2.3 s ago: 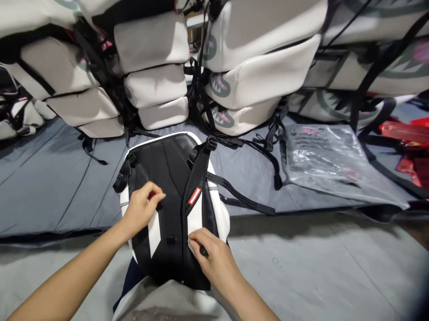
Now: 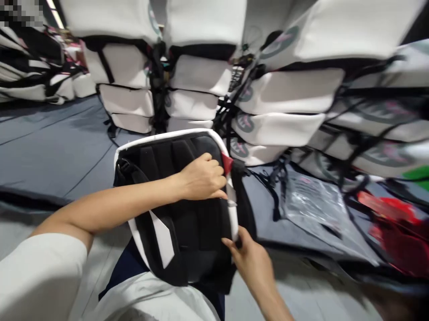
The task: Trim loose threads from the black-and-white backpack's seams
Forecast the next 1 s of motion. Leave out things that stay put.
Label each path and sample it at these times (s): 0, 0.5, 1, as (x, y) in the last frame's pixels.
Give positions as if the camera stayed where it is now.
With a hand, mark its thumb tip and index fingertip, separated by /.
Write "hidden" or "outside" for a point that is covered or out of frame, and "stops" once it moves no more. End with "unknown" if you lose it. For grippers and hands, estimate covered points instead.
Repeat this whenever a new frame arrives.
black-and-white backpack: (182, 212) (190, 217) (188, 200)
small black thread trimmer: (238, 243) (248, 230) (224, 250)
left hand: (229, 198)/(214, 182) (188, 166)/(183, 156) (203, 240)/(215, 240)
right hand: (230, 239)/(234, 231) (241, 229)/(240, 222) (202, 232)/(205, 212)

